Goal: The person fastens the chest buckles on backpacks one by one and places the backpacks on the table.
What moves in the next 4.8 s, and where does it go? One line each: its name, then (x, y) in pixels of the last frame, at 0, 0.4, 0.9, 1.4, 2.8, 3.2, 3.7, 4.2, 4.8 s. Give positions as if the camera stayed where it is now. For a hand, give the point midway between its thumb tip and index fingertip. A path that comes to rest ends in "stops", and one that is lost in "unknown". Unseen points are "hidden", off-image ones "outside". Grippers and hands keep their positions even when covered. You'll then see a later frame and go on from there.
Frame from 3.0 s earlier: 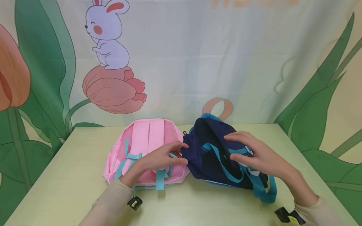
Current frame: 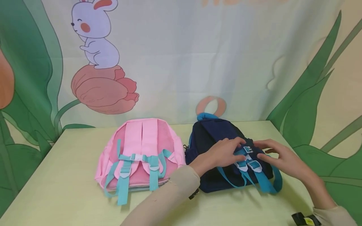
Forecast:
left hand: (240, 147) (239, 150) (232, 152) (224, 155) (219, 155) (219, 155) unknown
right hand: (250, 146) (249, 147) (244, 147) (241, 150) (229, 159) (229, 158) (230, 160) (231, 155) (230, 153)

